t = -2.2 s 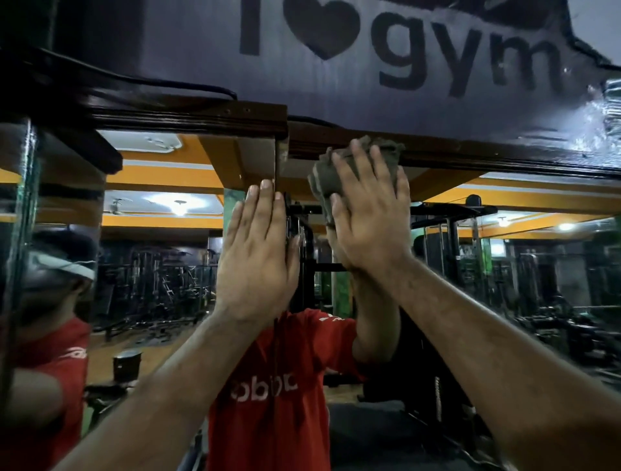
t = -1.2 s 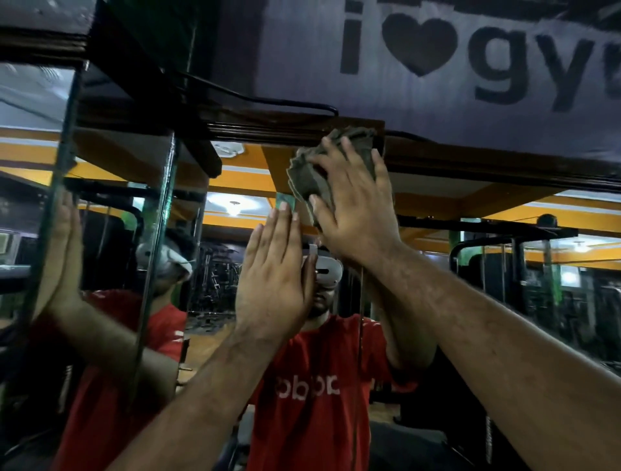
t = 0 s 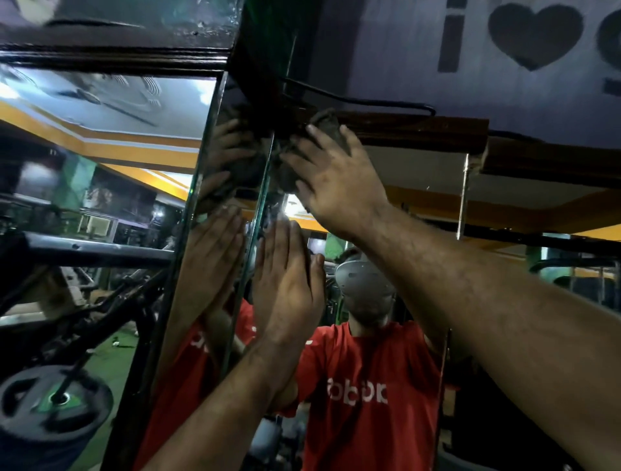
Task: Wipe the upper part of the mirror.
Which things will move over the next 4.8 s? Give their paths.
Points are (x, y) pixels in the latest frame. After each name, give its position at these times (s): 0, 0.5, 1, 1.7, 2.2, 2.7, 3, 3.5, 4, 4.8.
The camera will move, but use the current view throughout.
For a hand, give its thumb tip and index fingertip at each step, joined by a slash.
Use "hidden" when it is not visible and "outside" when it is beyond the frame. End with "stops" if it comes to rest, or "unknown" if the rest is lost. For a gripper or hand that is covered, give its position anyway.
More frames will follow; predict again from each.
dark green cleaning cloth: (310, 153) (309, 171) (346, 208) (409, 223) (434, 265) (521, 249) (547, 254) (557, 272) outside outside
right hand: (298, 182)/(288, 153) (276, 203)/(279, 171) (333, 245)/(325, 207) (389, 259)/(386, 214) (406, 300)/(409, 251) (490, 263)/(509, 219) (521, 262)/(537, 223) (530, 302)/(526, 254) (595, 271)/(607, 227) outside

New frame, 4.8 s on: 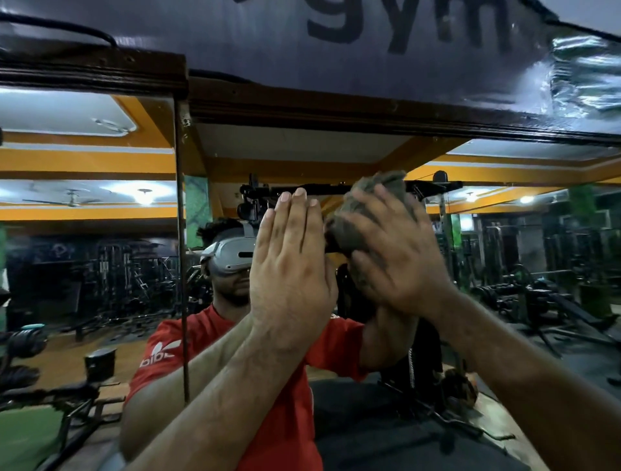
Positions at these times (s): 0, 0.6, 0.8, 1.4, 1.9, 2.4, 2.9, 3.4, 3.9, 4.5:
dark green cleaning cloth: (367, 214) (398, 206) (413, 177) (467, 185) (491, 207) (507, 194) (558, 188) (574, 220) (597, 198) (617, 200)
left hand: (318, 245)/(305, 200) (358, 236)/(340, 191) (369, 224)/(350, 185) (424, 225)/(405, 187) (458, 227)/(432, 188) (488, 221)/(466, 187) (532, 220)/(509, 187) (556, 217)/(535, 186) (579, 222)/(553, 193) (583, 228)/(573, 195)
right hand: (355, 249)/(345, 205) (383, 234)/(378, 195) (393, 198)/(396, 158) (448, 195)/(451, 160) (480, 228)/(476, 192) (491, 209)/(494, 172) (552, 194)/(548, 165) (562, 245)/(552, 212) (586, 205)/(585, 178) (607, 208)/(609, 180)

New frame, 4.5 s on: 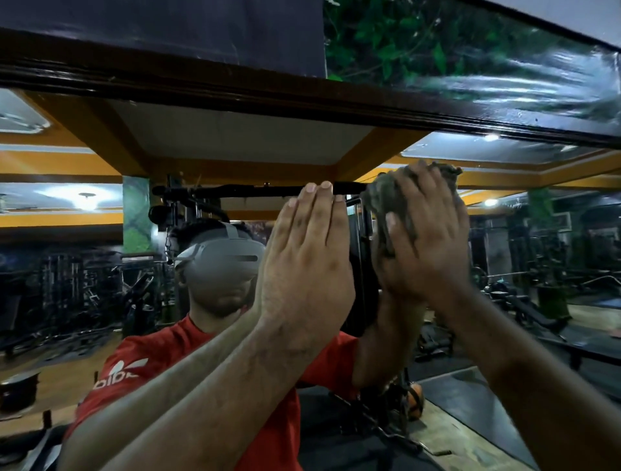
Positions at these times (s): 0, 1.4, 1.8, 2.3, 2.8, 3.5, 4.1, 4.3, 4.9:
dark green cleaning cloth: (408, 202) (495, 185) (512, 214) (549, 196) (560, 213) (610, 204) outside outside outside
left hand: (339, 244)/(330, 193) (475, 213)/(452, 179) (485, 214)/(473, 177) (507, 228)/(500, 188) (549, 216)/(536, 178) (601, 216)/(577, 187) outside/(604, 184) outside/(609, 181) outside
right hand: (393, 214)/(401, 173) (477, 200)/(477, 163) (500, 243)/(493, 205) (539, 201)/(544, 169) (542, 241)/(532, 210) (606, 225)/(591, 198) (617, 227)/(608, 201) outside outside

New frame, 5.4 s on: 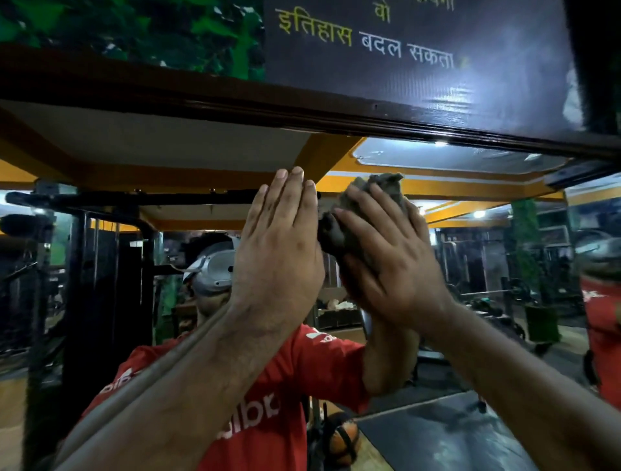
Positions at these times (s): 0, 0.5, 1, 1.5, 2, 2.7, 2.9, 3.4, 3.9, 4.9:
dark green cleaning cloth: (364, 216) (444, 188) (467, 214) (484, 194) (547, 203) (595, 203) (602, 224) outside outside (616, 268)
left hand: (308, 227)/(304, 178) (395, 227)/(384, 179) (424, 217)/(424, 174) (462, 212)/(456, 165) (516, 230)/(509, 183) (568, 228)/(566, 190) (587, 232)/(581, 193) outside/(620, 206) outside (588, 279)/(572, 244)
right hand: (344, 251)/(340, 205) (428, 194)/(433, 158) (456, 240)/(451, 201) (468, 210)/(466, 171) (536, 215)/(532, 181) (585, 209)/(581, 178) (597, 240)/(587, 210) (618, 221)/(612, 193) outside (608, 271)/(603, 243)

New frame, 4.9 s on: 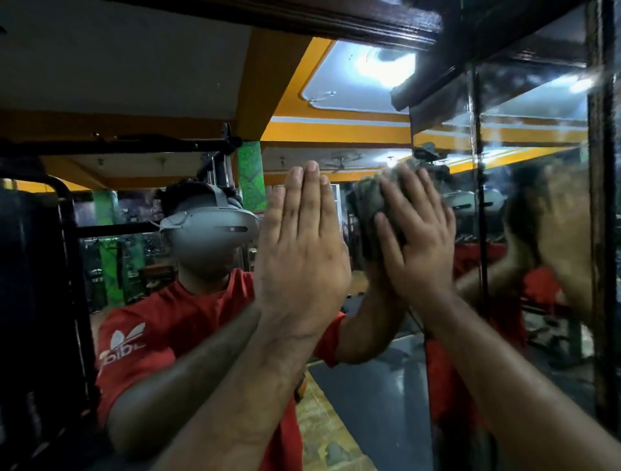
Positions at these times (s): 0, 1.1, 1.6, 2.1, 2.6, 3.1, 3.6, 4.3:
dark green cleaning cloth: (393, 207) (288, 193) (169, 227) (110, 226) outside outside outside outside
left hand: (338, 223)/(318, 172) (188, 238)/(157, 178) (87, 244)/(44, 175) outside outside outside outside outside
right hand: (380, 211)/(384, 172) (260, 195)/(279, 151) (137, 254)/(150, 204) (65, 234)/(102, 177) outside outside outside outside

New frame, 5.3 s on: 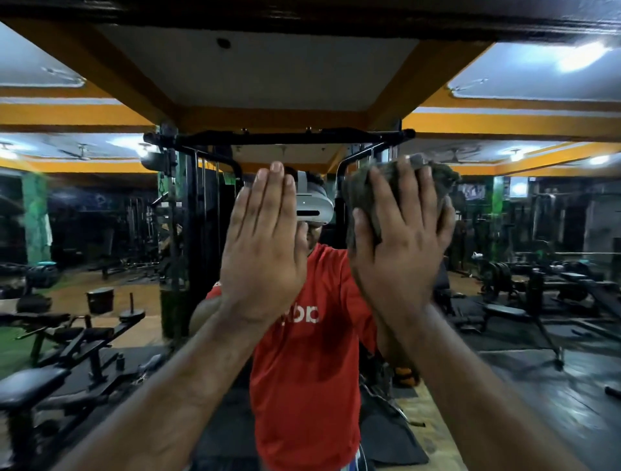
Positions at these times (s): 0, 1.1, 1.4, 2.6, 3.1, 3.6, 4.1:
dark green cleaning cloth: (400, 202) (270, 178) (211, 194) outside outside outside outside
left hand: (298, 220)/(280, 172) (192, 206)/(167, 158) (96, 210)/(69, 160) outside outside outside outside
right hand: (363, 208)/(379, 169) (242, 189)/(255, 149) (185, 217)/(192, 173) outside outside outside outside

